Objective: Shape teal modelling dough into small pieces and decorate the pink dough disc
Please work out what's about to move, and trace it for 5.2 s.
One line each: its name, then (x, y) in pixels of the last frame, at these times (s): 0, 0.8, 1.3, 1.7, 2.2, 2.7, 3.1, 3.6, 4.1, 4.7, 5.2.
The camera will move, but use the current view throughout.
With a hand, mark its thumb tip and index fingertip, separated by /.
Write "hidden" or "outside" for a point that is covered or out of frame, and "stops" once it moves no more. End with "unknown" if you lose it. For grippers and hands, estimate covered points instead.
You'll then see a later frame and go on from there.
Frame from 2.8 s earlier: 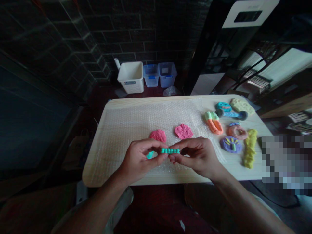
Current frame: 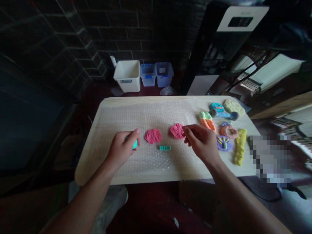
teal dough lump: (134, 144) (148, 154) (147, 152) stops
left hand: (139, 131)/(137, 145) (160, 153)/(161, 144) (160, 152)/(161, 145) (160, 151)/(162, 147) (161, 150)/(161, 148) (161, 150)/(160, 148) (159, 149)/(159, 147) (160, 153)/(161, 145) (159, 153)/(159, 146) stops
right hand: (184, 128)/(181, 132) (168, 152)/(165, 148) (169, 152)/(162, 148) (163, 152)/(160, 149) (162, 152)/(160, 148) (163, 152)/(160, 148) (163, 153)/(161, 149) (162, 155)/(161, 149) (162, 154)/(160, 149) (161, 155)/(159, 149) (160, 156)/(160, 151)

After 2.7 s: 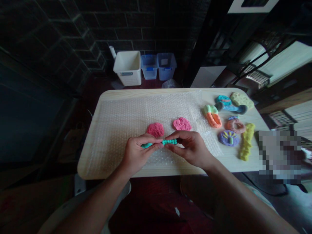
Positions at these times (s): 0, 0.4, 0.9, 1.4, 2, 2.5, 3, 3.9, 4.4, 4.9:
ridged teal dough strip: (169, 142) (169, 142) (168, 142) (167, 143) (164, 142) (162, 143) (161, 143) (157, 142) stops

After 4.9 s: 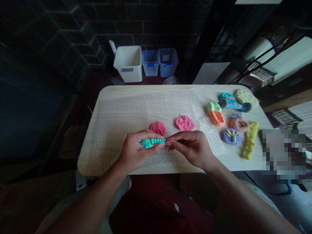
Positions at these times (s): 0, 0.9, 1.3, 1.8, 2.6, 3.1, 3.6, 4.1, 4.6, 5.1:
ridged teal dough strip: (158, 141) (163, 138) (165, 138) (176, 139) hidden hidden hidden hidden hidden hidden
teal dough lump: (146, 144) (144, 157) (142, 156) (139, 155) (151, 150) (147, 155) (145, 161) (145, 159) (146, 151) (142, 150)
left hand: (163, 145)/(164, 140) (160, 141)/(161, 136) (162, 144)/(161, 131) (141, 159)/(146, 149) (163, 164)/(157, 145) (163, 167)/(155, 145) (160, 166)/(156, 147) (155, 147)/(158, 149) (157, 153)/(159, 142) (155, 148)/(154, 152)
right hand: (168, 144)/(165, 144) (169, 143)/(168, 138) (169, 143)/(167, 139) (178, 141)/(179, 139) (159, 160)/(158, 155) (156, 161)/(153, 155) (156, 164)/(155, 158) (159, 160)/(153, 157) (156, 157)/(157, 153) (153, 158)/(149, 151)

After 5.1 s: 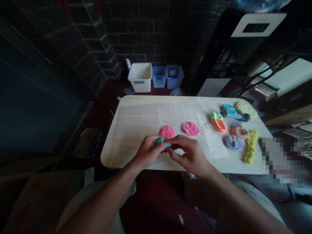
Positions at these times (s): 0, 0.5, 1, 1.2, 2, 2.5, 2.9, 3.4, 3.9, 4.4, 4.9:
ridged teal dough strip: hidden hidden hidden (182, 141) (185, 141) (165, 127) (153, 126) (155, 126) stops
teal dough lump: (160, 142) (161, 144) (149, 134) (149, 133) (151, 135) hidden hidden hidden hidden hidden hidden
left hand: (168, 143)/(166, 148) (169, 148)/(168, 150) (155, 135)/(156, 134) (151, 134)/(153, 131) (184, 142)/(186, 142) (167, 132)/(166, 131) (157, 129)/(156, 128) (159, 128)/(157, 128) (160, 129)/(158, 129) stops
right hand: (167, 150)/(164, 145) (169, 151)/(169, 152) (182, 133)/(180, 133) (188, 126)/(187, 127) (192, 126)/(194, 132) (192, 124)/(189, 128) (180, 128)/(178, 128) (178, 135)/(174, 133) (178, 138)/(177, 137) (177, 138)/(178, 137) (179, 143)/(181, 140)

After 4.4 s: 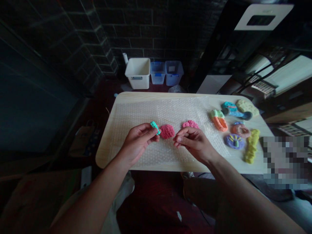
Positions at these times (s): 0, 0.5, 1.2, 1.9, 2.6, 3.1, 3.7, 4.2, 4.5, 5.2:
right hand: (177, 139)/(178, 138) (179, 144)/(181, 141) (177, 143)/(174, 141) (178, 141)/(175, 141) (177, 138)/(172, 142) (177, 140)/(173, 140) (176, 142)/(173, 140) (176, 145)/(175, 142) (179, 138)/(171, 139) (181, 137)/(177, 143)

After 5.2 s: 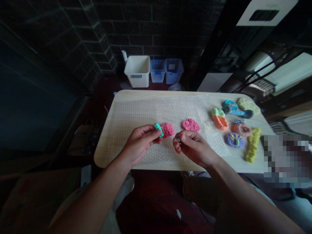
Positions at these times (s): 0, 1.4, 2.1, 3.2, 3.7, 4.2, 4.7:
ridged teal dough strip: (158, 129) (162, 132) (164, 134) (165, 131) (166, 133) stops
tiny teal dough ball: (178, 139) (172, 137) (171, 137) (170, 139) (170, 142) hidden hidden
left hand: (164, 132)/(162, 133) (167, 136)/(166, 136) (169, 140)/(167, 134) (170, 137)/(170, 135) (171, 139)/(170, 139) stops
right hand: (181, 136)/(176, 142) (176, 138)/(173, 135) (171, 142)/(171, 138) (170, 148)/(170, 138) (170, 145)/(167, 141) stops

